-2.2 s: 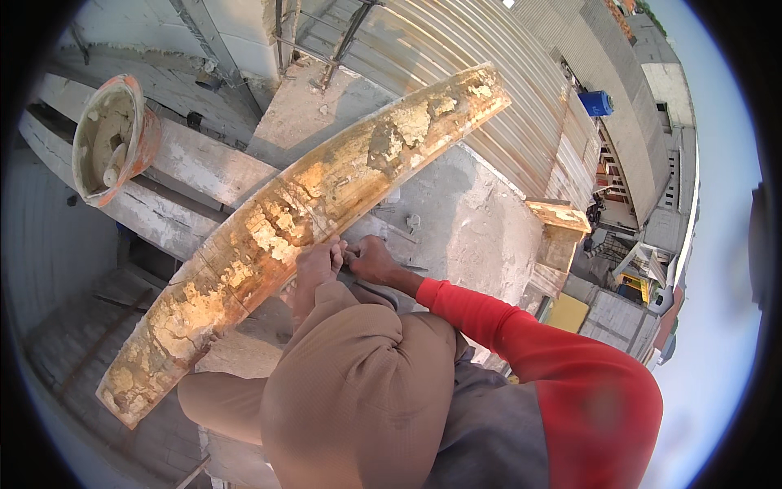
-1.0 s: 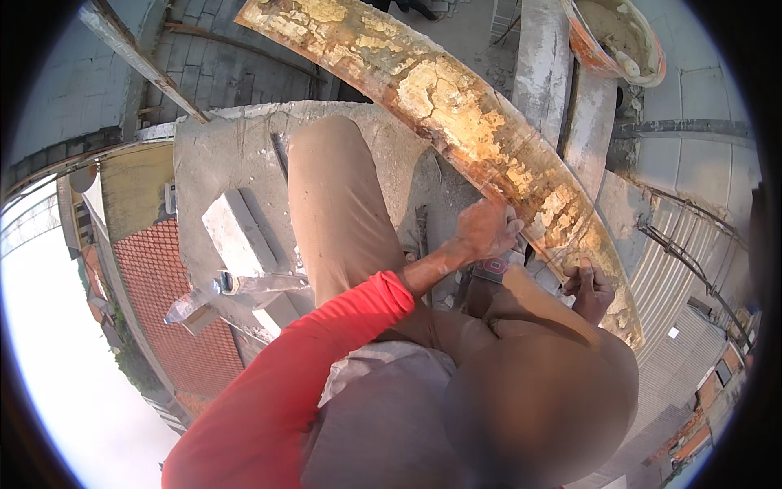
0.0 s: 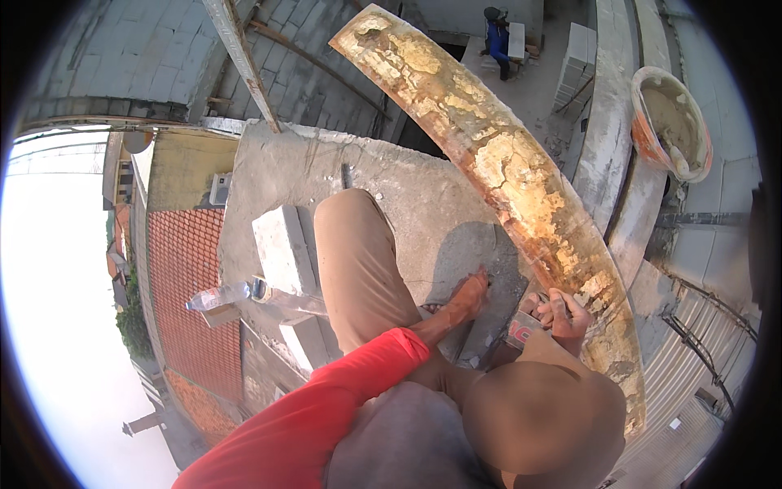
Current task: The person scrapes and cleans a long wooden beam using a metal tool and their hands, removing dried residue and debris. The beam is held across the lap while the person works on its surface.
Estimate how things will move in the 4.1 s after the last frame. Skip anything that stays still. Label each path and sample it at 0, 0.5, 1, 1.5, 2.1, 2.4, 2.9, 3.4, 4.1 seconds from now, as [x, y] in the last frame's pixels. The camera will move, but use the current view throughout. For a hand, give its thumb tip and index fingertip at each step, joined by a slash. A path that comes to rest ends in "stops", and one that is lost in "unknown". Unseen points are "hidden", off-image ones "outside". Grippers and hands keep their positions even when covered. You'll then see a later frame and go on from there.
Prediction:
metal-handled hammer: [442, 308] [664, 289] [580, 405] [529, 415] [539, 402] stops
metal pincers with dark handles: [504, 371] [504, 371] [504, 371] [504, 371] [504, 371] [505, 374] [524, 391] [542, 399] [556, 381]
left hand: [489, 293]/[481, 267] [619, 216]/[608, 188] [584, 215]/[572, 200] [562, 174]/[551, 168] [571, 191]/[554, 168] [573, 199]/[546, 169] [572, 200]/[538, 170] [575, 201]/[542, 169] [578, 202]/[547, 171]
right hand: [555, 294]/[549, 290] [555, 275]/[557, 257] [548, 405]/[537, 415] [507, 420]/[505, 424] [498, 397]/[526, 390] [497, 399]/[516, 394] [516, 391]/[509, 397] [537, 404]/[540, 401] [542, 406]/[568, 386]

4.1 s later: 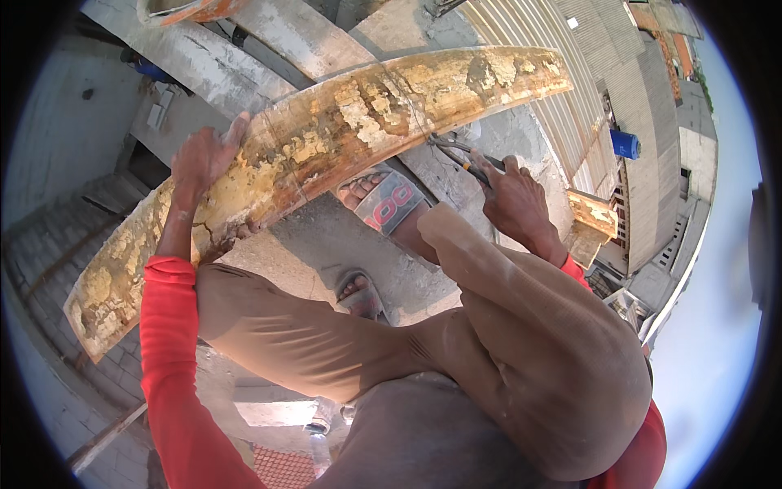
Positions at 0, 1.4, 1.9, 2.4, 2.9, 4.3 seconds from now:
metal pincers with dark handles: [469, 160] [460, 181] [452, 184] [450, 180] [447, 181] [455, 176]
right hand: [495, 192]/[479, 154] [458, 215]/[462, 204] [456, 206]/[455, 200] [447, 198]/[443, 211] [448, 206]/[449, 220] [462, 203]/[477, 176]

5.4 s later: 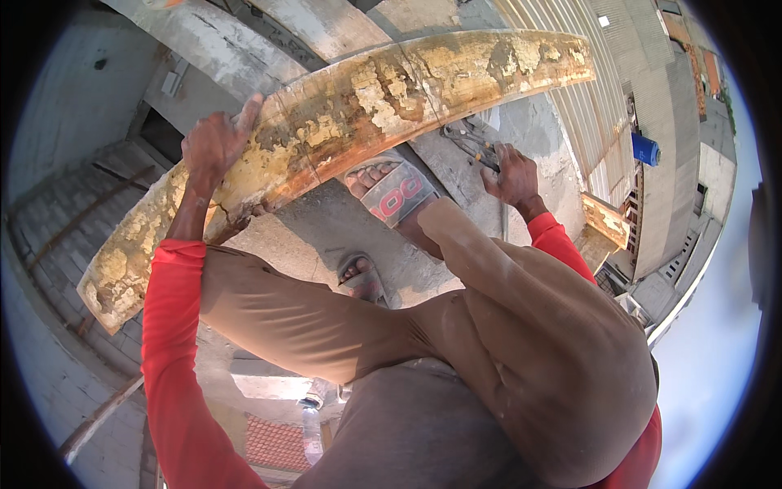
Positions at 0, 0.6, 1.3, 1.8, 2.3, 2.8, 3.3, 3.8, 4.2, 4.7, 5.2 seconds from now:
long wooden beam with peeling yellow paint: [336, 120] [336, 120] [336, 120] [336, 120] [336, 120] [336, 120] [336, 120] [336, 120] [336, 120] [237, 176] [242, 165]
metal pincers with dark handles: [475, 149] [467, 170] [476, 149] [468, 168] [472, 165] [470, 171] [464, 183] hidden hidden hidden hidden
left hand: [261, 101]/[226, 133] [260, 100]/[226, 131] [259, 103]/[225, 125] [261, 102]/[229, 128] [262, 100]/[228, 133] [261, 102]/[226, 132] [260, 101]/[228, 129] [261, 100]/[226, 129] [269, 103]/[237, 128] [126, 184]/[136, 192] [155, 260]/[170, 250]
right hand: [484, 170]/[496, 148] [465, 199]/[472, 187] [488, 175]/[494, 141] [465, 195]/[472, 194] [473, 187]/[487, 176] [470, 200]/[480, 189] [467, 204]/[464, 211] [504, 255]/[503, 258] [501, 196]/[503, 194] [443, 42]/[451, 42] [453, 23]/[468, 28]

